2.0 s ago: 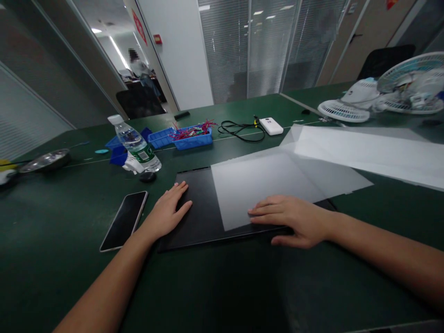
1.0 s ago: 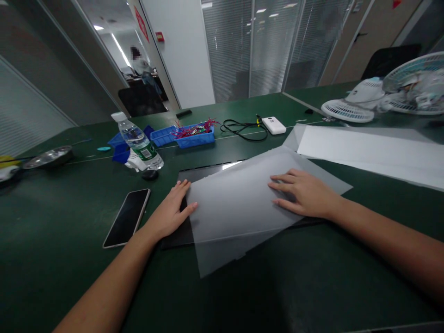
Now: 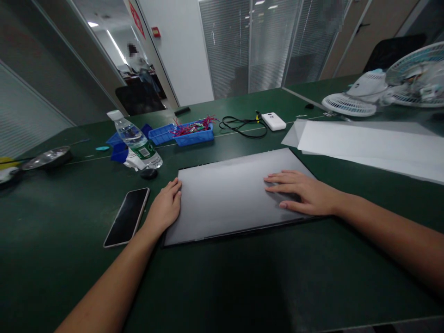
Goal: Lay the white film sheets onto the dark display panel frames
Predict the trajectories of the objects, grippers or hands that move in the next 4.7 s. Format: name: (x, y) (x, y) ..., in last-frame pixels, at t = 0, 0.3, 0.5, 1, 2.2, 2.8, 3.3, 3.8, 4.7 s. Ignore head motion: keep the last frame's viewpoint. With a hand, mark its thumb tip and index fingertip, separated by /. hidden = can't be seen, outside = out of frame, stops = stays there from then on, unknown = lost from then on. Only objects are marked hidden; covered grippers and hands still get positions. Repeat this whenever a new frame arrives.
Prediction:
dark display panel frame: (243, 195) (243, 195) (243, 195) (237, 193) stops
translucent film sheet: (239, 194) (242, 194) (242, 195) (237, 193) (235, 190) (232, 191) (223, 196) (195, 203) (231, 158)
translucent film sheet: (368, 145) (368, 145) (368, 145) (368, 145) (376, 148) (327, 162) (271, 163) (264, 185) (235, 194)
left hand: (180, 191)/(182, 182) (178, 191)/(180, 182) (179, 190)/(181, 182) (186, 194)/(176, 181) (187, 196)/(174, 183) stops
right hand: (280, 204)/(264, 190) (286, 179)/(277, 172) (297, 164)/(297, 163) (294, 171)/(290, 167) (315, 153)/(319, 157) (290, 183)/(288, 184) (291, 173)/(284, 165) (277, 199)/(264, 186) (275, 198)/(266, 186)

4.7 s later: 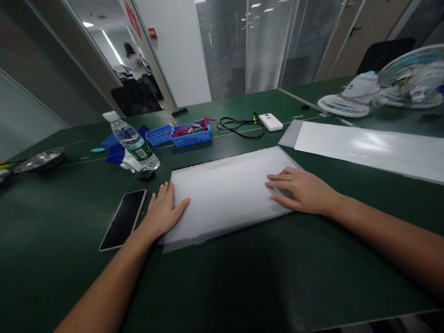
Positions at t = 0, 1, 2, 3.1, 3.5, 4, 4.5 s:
translucent film sheet: (232, 194) (233, 191) (234, 190) (220, 194) (213, 194) (193, 200) (177, 205)
glossy white film sheet: (368, 148) (368, 148) (367, 151) (309, 177) (300, 177) (270, 187) (250, 193)
left hand: (187, 198)/(171, 184) (178, 194)/(171, 181) (182, 196)/(176, 183) stops
right hand: (272, 198)/(264, 187) (294, 165)/(292, 165) (336, 145)/(341, 147) (290, 198)/(284, 189) (298, 172)/(294, 173) (296, 174)/(288, 174) (285, 189)/(272, 180)

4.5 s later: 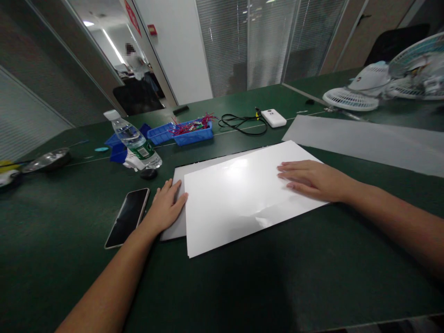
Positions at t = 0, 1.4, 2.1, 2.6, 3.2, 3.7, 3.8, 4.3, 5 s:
glossy white film sheet: (253, 191) (240, 188) (238, 189) (237, 188) (237, 189) (210, 196) (210, 196) (201, 196) (192, 198)
translucent film sheet: (362, 142) (362, 142) (362, 142) (359, 144) (356, 146) (294, 172) (294, 172) (286, 180) (276, 182)
left hand: (185, 193)/(180, 182) (182, 191)/(177, 182) (176, 190)/(176, 182) (177, 191)/(177, 181) stops
right hand: (290, 187)/(276, 178) (282, 190)/(275, 174) (293, 173)/(284, 163) unknown

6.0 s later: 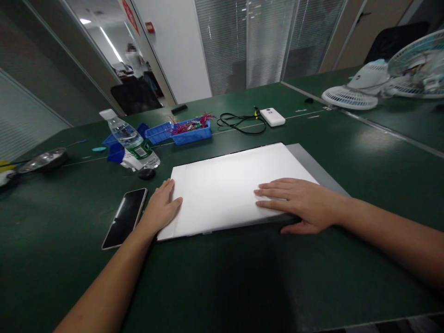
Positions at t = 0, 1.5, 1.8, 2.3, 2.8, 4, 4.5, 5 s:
translucent film sheet: (248, 188) (235, 189) (235, 189) (235, 189) (235, 188) stops
left hand: (180, 197)/(174, 181) (183, 192)/(176, 181) (183, 192)/(176, 181) (182, 193)/(177, 181) (183, 193)/(177, 181) (182, 191)/(175, 179) (224, 228)/(229, 206) (215, 218)/(217, 222)
right hand: (281, 229)/(257, 205) (281, 215)/(266, 197) (285, 222)/(265, 197) (285, 216)/(268, 195) (293, 162)/(290, 155) (308, 158)/(310, 135) (302, 162)/(298, 148) (301, 163)/(300, 154)

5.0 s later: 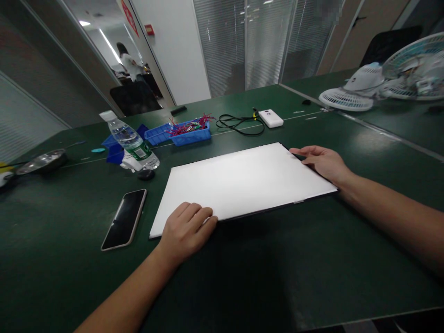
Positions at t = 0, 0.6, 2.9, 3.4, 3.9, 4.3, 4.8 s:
dark display panel frame: (234, 187) (234, 185) (360, 142) (345, 160) (318, 193) (254, 194) (246, 194)
translucent film sheet: (234, 185) (234, 183) (356, 129) (357, 133) (359, 140) (359, 140) (347, 137)
left hand: (215, 218)/(217, 221) (212, 218)/(216, 227) (175, 187)/(182, 193) (176, 186)/(182, 194) (172, 186)/(179, 192) (175, 185)/(182, 184) (196, 199)/(195, 184)
right hand: (299, 163)/(298, 154) (307, 153)/(301, 149) (385, 152)/(373, 138) unknown

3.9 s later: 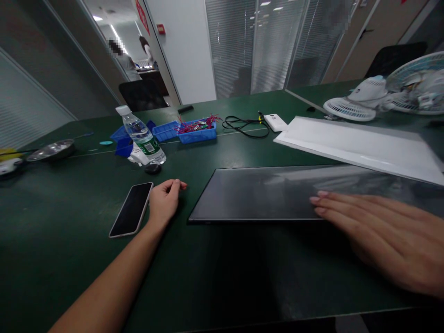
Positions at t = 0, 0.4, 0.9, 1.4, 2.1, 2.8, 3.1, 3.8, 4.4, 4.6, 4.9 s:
dark display panel frame: (319, 192) (257, 193) (249, 193) (233, 192) (234, 191) (249, 182) (244, 183) (242, 182) stops
translucent film sheet: (361, 146) (361, 146) (348, 144) (357, 142) (350, 134) (282, 159) (264, 160) (249, 160) (246, 166) (248, 165) (249, 164)
left hand: (179, 180)/(185, 187) (182, 179)/(188, 180) (200, 194)/(200, 180) (186, 188)/(188, 182) (198, 194)/(187, 177) (203, 179)/(196, 169) (203, 182)/(196, 172) (201, 191)/(196, 174) (197, 193)/(196, 177) stops
right hand: (351, 238)/(325, 213) (271, 234)/(252, 227) (312, 158)/(311, 144) (344, 156)/(349, 150) (350, 140)/(363, 138) (278, 196)/(268, 190) (270, 208)/(256, 194) (297, 192)/(280, 176) (302, 165)/(299, 167) (302, 168)/(297, 169) (303, 166)/(296, 163)

